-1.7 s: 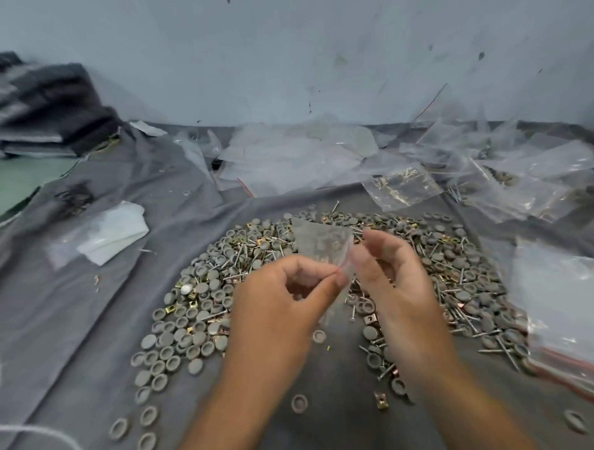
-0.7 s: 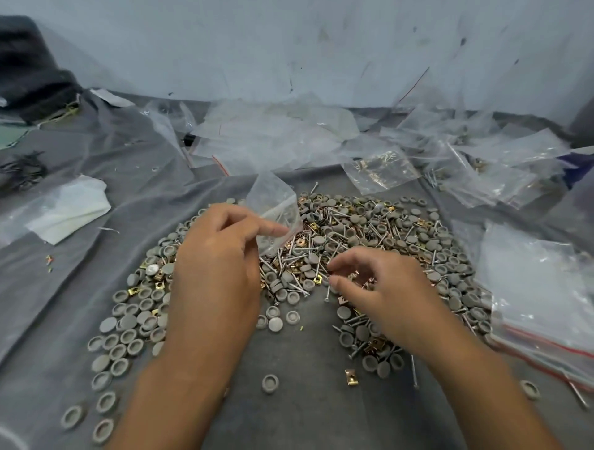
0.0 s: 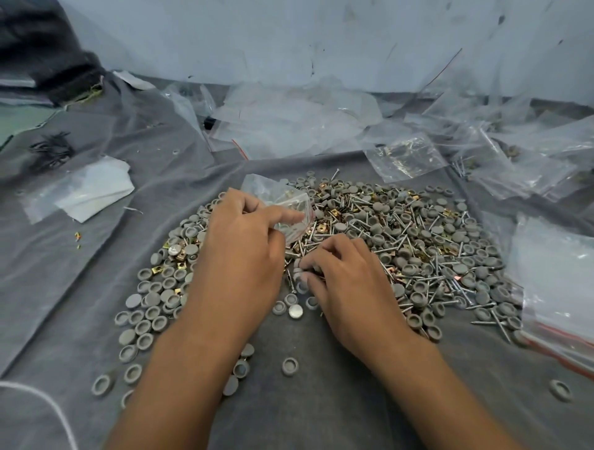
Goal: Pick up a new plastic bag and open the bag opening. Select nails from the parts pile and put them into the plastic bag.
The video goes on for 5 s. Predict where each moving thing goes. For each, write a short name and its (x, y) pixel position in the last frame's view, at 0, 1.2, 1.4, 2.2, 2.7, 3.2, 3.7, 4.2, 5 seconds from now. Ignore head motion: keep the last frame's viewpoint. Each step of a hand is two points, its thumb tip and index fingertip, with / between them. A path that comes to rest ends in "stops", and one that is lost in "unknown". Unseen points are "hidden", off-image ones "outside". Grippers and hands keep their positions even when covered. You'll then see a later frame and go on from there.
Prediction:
clear zip bag with red strip: (281, 204) (298, 225) (302, 226) (294, 223) (297, 227) (303, 231) (289, 221) (288, 221) (308, 231)
grey plastic cap: hidden (313, 309) (313, 309) (313, 309) (313, 309) (313, 309) (311, 309) (312, 298) (309, 231)
left hand: (269, 223)/(300, 208) (307, 250)/(315, 205) (313, 250)/(320, 212) (298, 241)/(300, 191) (304, 245)/(308, 193) (314, 249)/(317, 201) (296, 239)/(295, 186) (296, 238)/(295, 187) (315, 254)/(324, 206)
right hand: (301, 274)/(301, 263) (320, 230)/(325, 205) (314, 244)/(312, 212) (312, 295)/(301, 278) (315, 261)/(315, 258) (320, 239)/(319, 216) (305, 311)/(303, 297) (315, 291)/(310, 294) (314, 241)/(311, 232)

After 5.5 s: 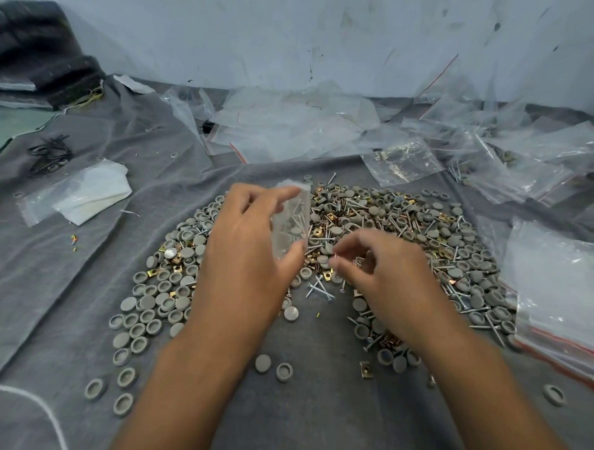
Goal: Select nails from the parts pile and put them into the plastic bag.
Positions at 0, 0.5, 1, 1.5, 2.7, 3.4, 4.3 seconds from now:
clear zip bag with red strip: (291, 219) (298, 231) (311, 235) (308, 235) (244, 193) (249, 196) (308, 232)
silver nail: (321, 291) (328, 275) (318, 241) hidden hidden hidden hidden
left hand: (303, 239)/(296, 184) (304, 255)/(302, 199) (321, 263)/(321, 209) (321, 258)/(314, 201) (265, 207)/(235, 150) (268, 213)/(245, 157) (316, 257)/(316, 199)
right hand: (326, 260)/(332, 253) (325, 265)/(328, 267) (333, 233)/(331, 229) (323, 235)/(337, 230) (314, 259)/(313, 262) (297, 252)/(298, 259) (317, 245)/(306, 224)

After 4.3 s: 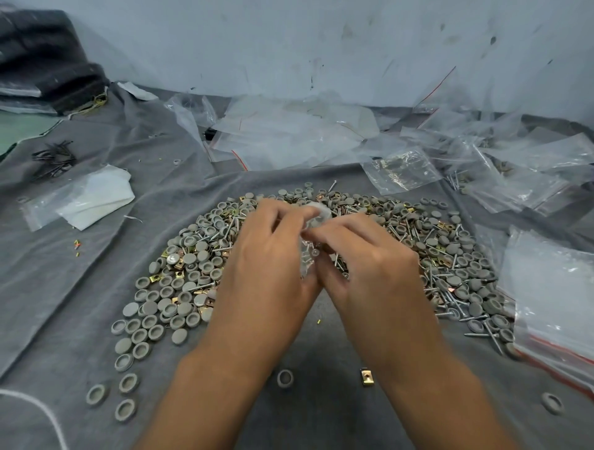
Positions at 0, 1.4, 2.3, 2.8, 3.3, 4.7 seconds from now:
clear zip bag with red strip: (310, 239) (264, 210) (306, 239) (284, 225) (276, 220) (283, 224)
left hand: (317, 264)/(318, 207) (285, 224)/(266, 170) (323, 257)/(318, 202) (308, 246)/(292, 190) (297, 236)/(280, 182) (303, 237)/(287, 185)
right hand: (319, 253)/(308, 232) (307, 269)/(308, 266) (336, 235)/(339, 209) (335, 225)/(338, 211) (305, 278)/(303, 276) (331, 279)/(323, 275)

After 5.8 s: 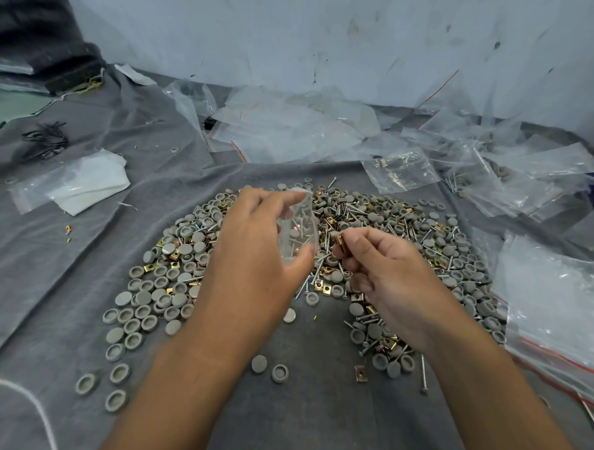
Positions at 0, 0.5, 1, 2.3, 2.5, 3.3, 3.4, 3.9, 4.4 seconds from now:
clear zip bag with red strip: (298, 227) (322, 246) (316, 243) (306, 235) (308, 239) (292, 223) (290, 223) (278, 217) (278, 216)
brass clip nut: (340, 240) (321, 239) hidden hidden hidden hidden hidden hidden hidden
left hand: (316, 244)/(307, 188) (332, 265)/(329, 210) (330, 260)/(326, 204) (323, 253)/(317, 197) (331, 254)/(325, 199) (313, 245)/(302, 187) (309, 244)/(299, 187) (301, 235)/(288, 179) (300, 232)/(287, 176)
right hand: (346, 230)/(331, 244) (328, 235)/(334, 232) (378, 213)/(356, 197) (338, 242)/(354, 241) (323, 237)/(328, 226) (311, 288)/(313, 272) (310, 285)/(315, 272) (306, 273)/(297, 262) (280, 289)/(275, 283)

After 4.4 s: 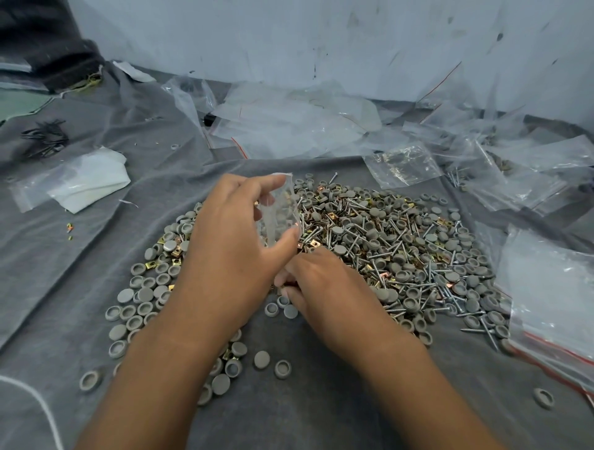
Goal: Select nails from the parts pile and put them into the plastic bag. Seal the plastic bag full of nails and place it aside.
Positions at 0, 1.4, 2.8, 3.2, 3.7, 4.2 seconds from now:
clear zip bag with red strip: (279, 212) (317, 228) (324, 238) (328, 246) (324, 255) (332, 250)
left hand: (301, 227)/(288, 171) (348, 255)/(342, 190) (319, 209)/(296, 167) (341, 218)/(308, 170) (340, 223)/(313, 179) (349, 218)/(314, 187)
right hand: (282, 285)/(276, 279) (351, 199)/(343, 169) (361, 208)/(355, 205) (358, 210)/(350, 216) (339, 221)/(330, 222) (353, 216)/(343, 220)

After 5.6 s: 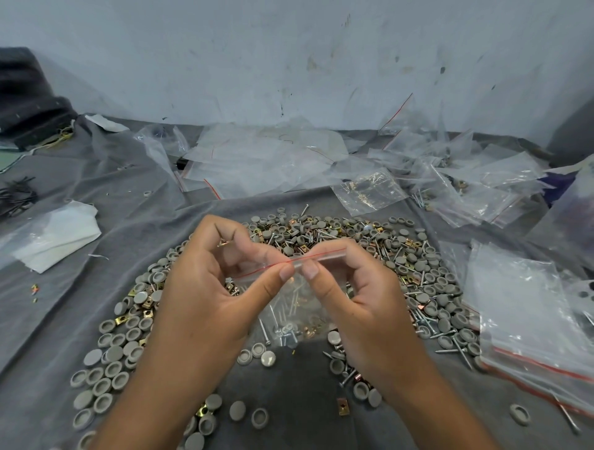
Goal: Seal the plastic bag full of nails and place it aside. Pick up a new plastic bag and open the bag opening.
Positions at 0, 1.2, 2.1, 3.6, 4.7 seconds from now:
clear zip bag with red strip: (288, 302) (296, 302) (327, 305) hidden hidden
clear zip bag with red strip: (520, 311) (520, 311) (520, 311) (523, 298) (303, 283)
left hand: (298, 267)/(253, 250) (297, 262)/(233, 246) (309, 279)/(249, 257) (212, 227)/(216, 226) (294, 270)/(292, 267)
right hand: (306, 261)/(297, 262) (312, 263)/(304, 263) (332, 270)/(330, 266) (521, 345)/(522, 334) (301, 258)/(297, 271)

